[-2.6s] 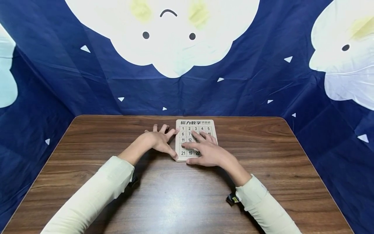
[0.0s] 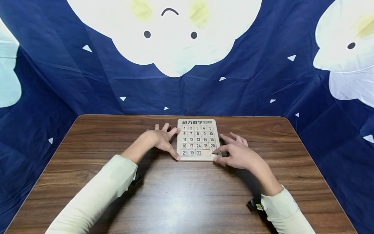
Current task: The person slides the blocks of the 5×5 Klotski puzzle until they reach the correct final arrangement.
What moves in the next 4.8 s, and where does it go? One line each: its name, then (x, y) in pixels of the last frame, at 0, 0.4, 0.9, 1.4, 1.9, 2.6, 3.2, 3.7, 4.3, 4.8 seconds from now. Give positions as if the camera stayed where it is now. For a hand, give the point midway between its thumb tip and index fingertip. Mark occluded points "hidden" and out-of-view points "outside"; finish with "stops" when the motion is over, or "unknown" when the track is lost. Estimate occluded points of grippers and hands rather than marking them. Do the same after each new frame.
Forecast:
right hand: (209, 157) (209, 157) (210, 157) (209, 157) (205, 152) (199, 157) (198, 156) (201, 154) (204, 158) (209, 155)

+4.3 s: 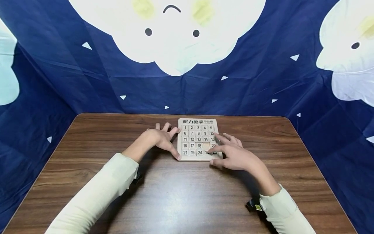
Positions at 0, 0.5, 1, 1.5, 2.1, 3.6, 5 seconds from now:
number 19 tile: (193, 153) (193, 153) (193, 153) (193, 153) (193, 153) (193, 153) (200, 152)
number 22 tile: (207, 153) (207, 153) (207, 153) (207, 153) (207, 153) (205, 154) (207, 145)
right hand: (205, 158) (210, 155) (208, 153) (204, 153) (204, 153) (198, 157) (196, 158)

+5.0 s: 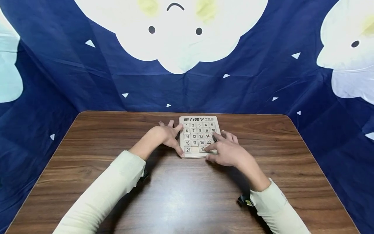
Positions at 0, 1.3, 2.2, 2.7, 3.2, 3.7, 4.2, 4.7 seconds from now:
number 19 tile: (203, 149) (207, 142) stops
right hand: (198, 155) (189, 150) (206, 152) (206, 152) (202, 157) (203, 157) (204, 152) (212, 154)

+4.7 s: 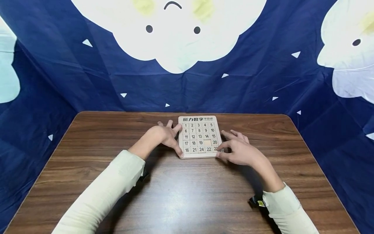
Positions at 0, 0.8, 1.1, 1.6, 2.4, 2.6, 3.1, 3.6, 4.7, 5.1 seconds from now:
number 20 tile: (215, 142) (215, 142) (216, 148) stops
number 22 tile: (209, 149) (209, 149) (209, 149) (215, 142) hidden hidden hidden hidden hidden (214, 143)
number 23 tile: (216, 149) (213, 149) (208, 149) stops
right hand: (211, 154) (208, 155) (209, 150) (208, 148) (193, 151) (195, 150) (186, 154) (185, 150) (194, 160) (197, 160)

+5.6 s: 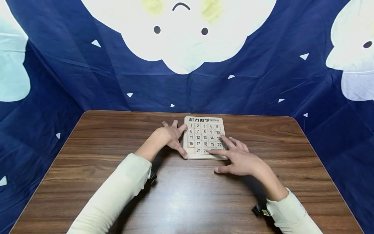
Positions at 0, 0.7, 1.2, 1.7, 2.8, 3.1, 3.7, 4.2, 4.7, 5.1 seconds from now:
number 23 tile: (213, 151) (213, 151) (213, 151) (213, 151) (213, 151) (213, 151) (213, 151) (221, 151) stops
right hand: (208, 161) (216, 152) (205, 152) (188, 157) (205, 150) (210, 150) (215, 152) (214, 153) (209, 153) (209, 152)

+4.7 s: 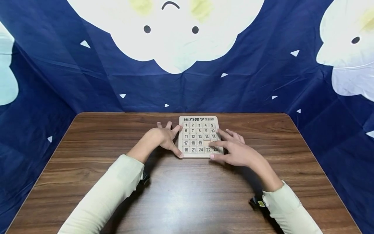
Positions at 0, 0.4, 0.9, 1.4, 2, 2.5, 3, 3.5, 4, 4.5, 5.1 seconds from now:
number 17 tile: (186, 143) (186, 143) (186, 143) (193, 143) stops
right hand: (204, 152) (204, 151) (196, 151) (189, 154) (192, 155) (192, 157) (202, 157) (203, 155) (214, 154) (203, 153) (197, 150)

